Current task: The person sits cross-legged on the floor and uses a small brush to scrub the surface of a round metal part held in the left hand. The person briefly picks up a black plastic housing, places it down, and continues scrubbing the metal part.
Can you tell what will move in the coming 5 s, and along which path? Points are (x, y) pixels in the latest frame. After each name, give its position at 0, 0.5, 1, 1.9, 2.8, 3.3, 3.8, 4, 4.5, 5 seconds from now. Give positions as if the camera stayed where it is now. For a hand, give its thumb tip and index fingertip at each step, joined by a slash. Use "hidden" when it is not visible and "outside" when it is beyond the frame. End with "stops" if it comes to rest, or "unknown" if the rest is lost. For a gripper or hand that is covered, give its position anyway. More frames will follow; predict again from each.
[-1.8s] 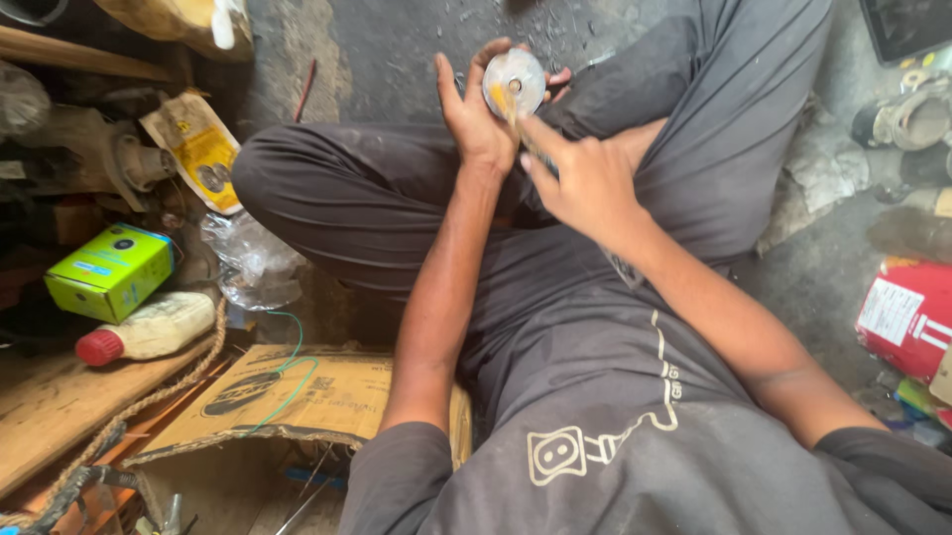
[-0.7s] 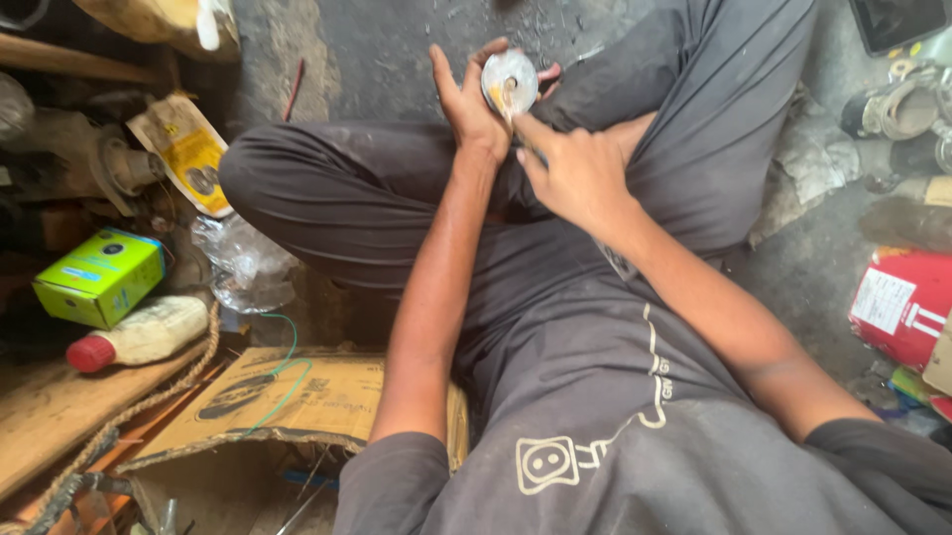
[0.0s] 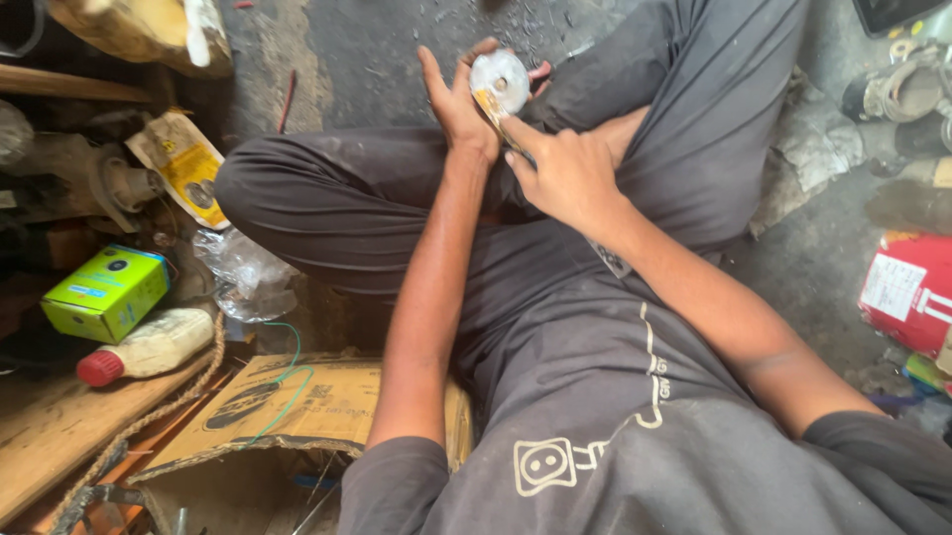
round metal part with center hole: (500, 82) (498, 83) (501, 83) (494, 80) (475, 63) (493, 62) (494, 61) (510, 54) (503, 53) (501, 58)
thin yellow-tipped scrubbing tool: (500, 126) (504, 132) (503, 119) (505, 132) (474, 106) (478, 80) (477, 76) (481, 55) (489, 71) (485, 75)
left hand: (415, 52)/(491, 43) (418, 52)/(490, 44) (421, 51)/(496, 47) (417, 50)/(488, 42) (387, 53)/(455, 21) (409, 50)/(478, 31) (404, 42)/(479, 20) (425, 44)/(498, 26) (426, 42)/(494, 23) (418, 45)/(488, 26)
right hand: (512, 157)/(505, 117) (509, 157)/(503, 115) (514, 157)/(508, 112) (512, 163)/(504, 119) (487, 130)/(471, 89) (491, 106)/(474, 78) (493, 111)/(476, 72) (500, 91)/(485, 50) (505, 92)/(490, 57) (500, 100)/(485, 66)

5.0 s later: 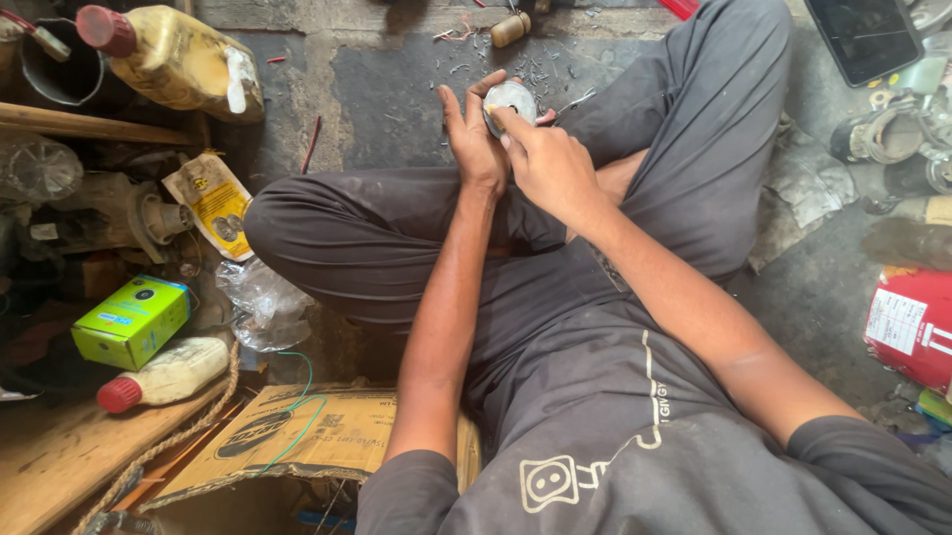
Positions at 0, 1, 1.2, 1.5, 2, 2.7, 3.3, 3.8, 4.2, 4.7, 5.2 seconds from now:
round metal part with center hole: (510, 106) (509, 107) (512, 108) (509, 111) (506, 113) (499, 124) (489, 115) (491, 119) (485, 117) (483, 122) (474, 116)
thin yellow-tipped scrubbing tool: (495, 120) (494, 125) (502, 125) (499, 127) (500, 109) (513, 119) (520, 132) (530, 142) (521, 147) (518, 149) (511, 144)
left hand: (435, 94)/(498, 78) (437, 93)/(498, 80) (437, 96)/(500, 82) (433, 96)/(498, 82) (434, 95)/(501, 82) (430, 96)/(491, 92) (422, 89)/(478, 84) (424, 94)/(475, 87) (419, 99)/(468, 87) (464, 91)/(460, 81) (455, 94)/(453, 89)
right hand: (509, 142)/(495, 113) (506, 142)/(496, 112) (511, 137)/(499, 107) (510, 141)/(498, 108) (510, 128)/(497, 98) (522, 142)/(514, 114) (521, 153)/(519, 122) (524, 148)/(533, 121) (520, 160)/(526, 132) (517, 159)/(521, 136) (513, 159)/(506, 127)

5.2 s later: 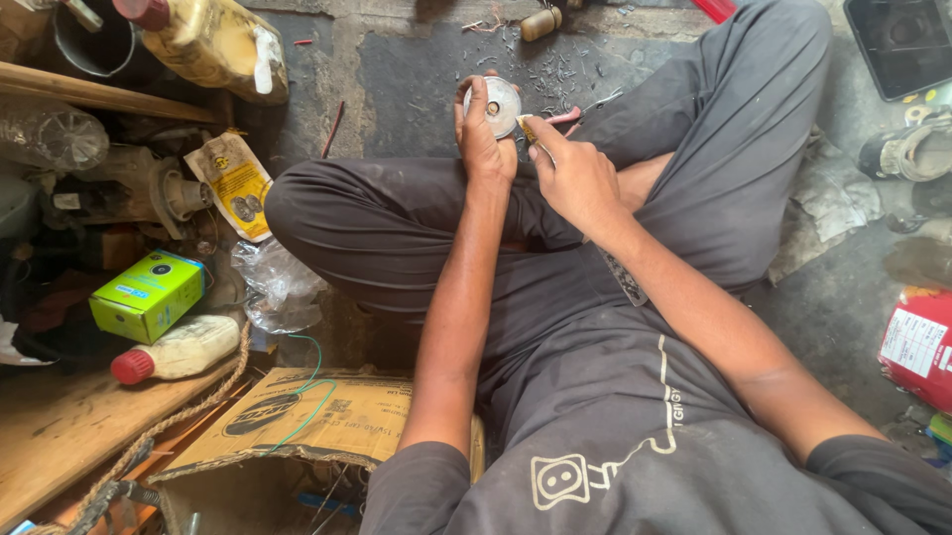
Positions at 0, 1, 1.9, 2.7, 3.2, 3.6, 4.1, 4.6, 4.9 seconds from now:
round metal part with center hole: (495, 107) (504, 111) (505, 114) (508, 114) (510, 116) (507, 117) (512, 115) stops
thin yellow-tipped scrubbing tool: (533, 138) (535, 113) (533, 109) (532, 111) (532, 114) (536, 118) (536, 106) (536, 130) (536, 128)
left hand: (477, 84)/(475, 78) (494, 87)/(482, 86) (494, 83)/(485, 84) (495, 82)/(489, 85) (498, 82)/(493, 84) (494, 84)/(492, 87) (498, 81)/(494, 81) (493, 79)/(497, 82) (491, 78)/(504, 80)
right hand: (534, 153)/(528, 120) (542, 132)/(532, 101) (541, 133)/(533, 103) (542, 136)/(530, 102) (543, 138)/(534, 104) (545, 140)/(535, 105) (544, 136)/(534, 101) (539, 141)/(532, 109) (540, 137)/(536, 110)

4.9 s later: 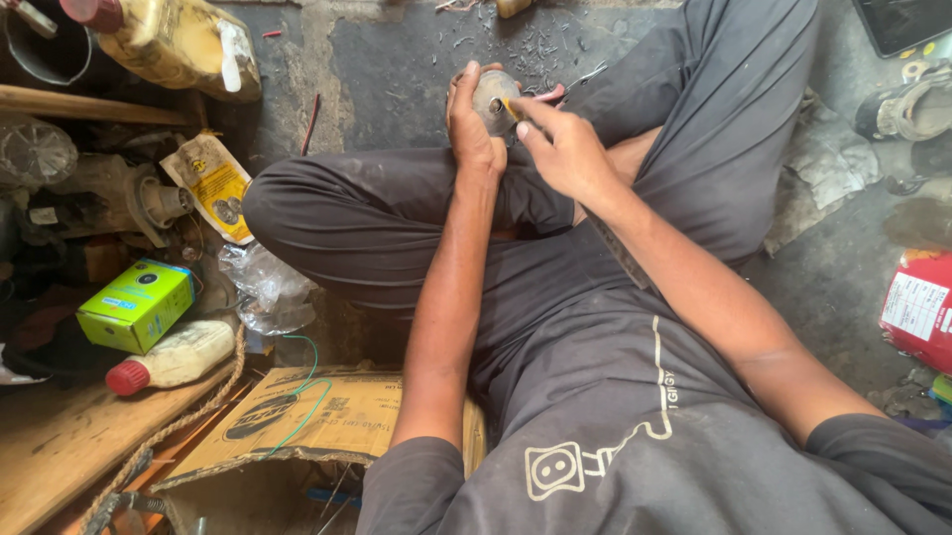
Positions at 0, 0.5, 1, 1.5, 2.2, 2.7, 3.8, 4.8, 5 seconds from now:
left hand: (468, 65)/(482, 66) (478, 69)/(481, 70) (479, 72)/(480, 73) (473, 67)/(476, 70) (475, 66)/(476, 67) (475, 67)/(476, 68) (469, 68)/(484, 68) (479, 83)/(477, 57) (472, 84)/(490, 62)

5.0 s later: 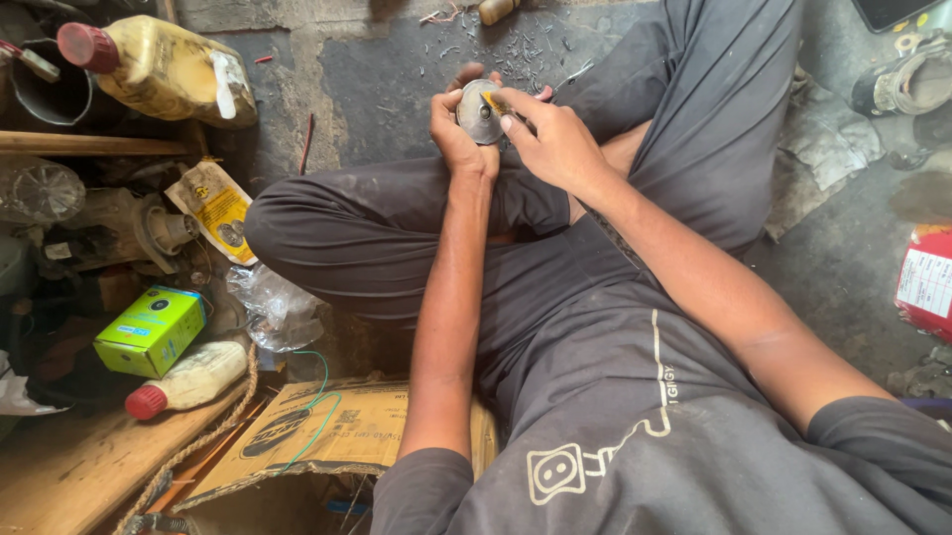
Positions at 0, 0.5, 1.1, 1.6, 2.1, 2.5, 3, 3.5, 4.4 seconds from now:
thin yellow-tipped scrubbing tool: (498, 108) (511, 102) (506, 124) (503, 119) (501, 133) (498, 133) (498, 137) (499, 132) (496, 118)
left hand: (454, 91)/(471, 68) (470, 83)/(483, 57) (466, 99)/(487, 85) (469, 97)/(488, 87) (471, 98)/(491, 86) (470, 97)/(491, 85) (474, 97)/(496, 87) (472, 95)/(501, 89) (473, 99)/(491, 90)
right hand: (510, 124)/(500, 96) (514, 114)/(504, 79) (506, 132)/(499, 104) (501, 133)/(495, 107) (499, 140)/(493, 114) (497, 142)/(490, 118) (494, 146)/(492, 121) (495, 142)/(490, 117) (501, 126)/(498, 108)

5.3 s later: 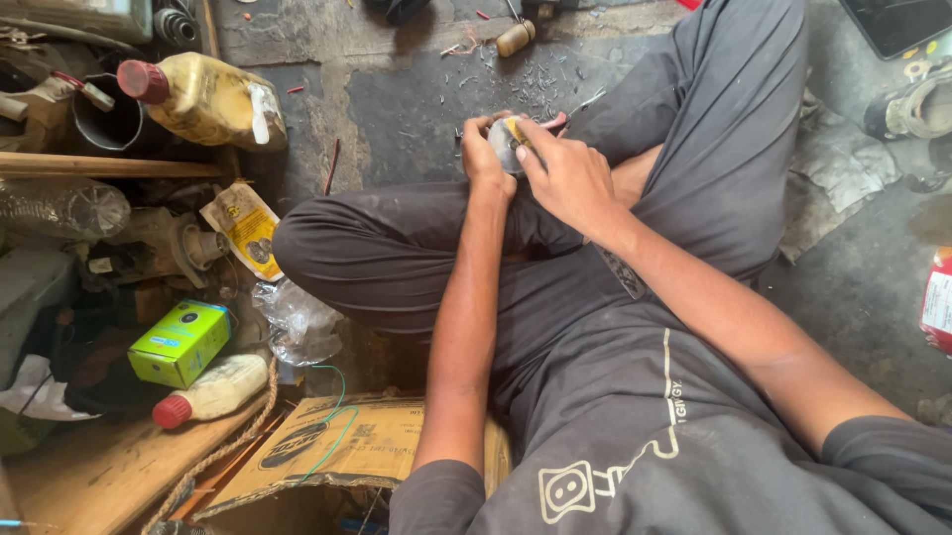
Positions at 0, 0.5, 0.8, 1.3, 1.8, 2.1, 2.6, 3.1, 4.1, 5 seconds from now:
thin yellow-tipped scrubbing tool: (522, 141) (511, 147) (511, 150) (508, 142) (505, 155) (506, 150) (505, 149) (503, 141) stops
right hand: (523, 151)/(517, 118) (517, 160)/(511, 137) (517, 162)/(512, 139) (516, 157)/(508, 133) (514, 164)/(508, 147) (515, 160)/(508, 141) (514, 163)/(509, 147) (515, 155)/(505, 134) (509, 152)/(504, 137) (511, 148)/(510, 146)

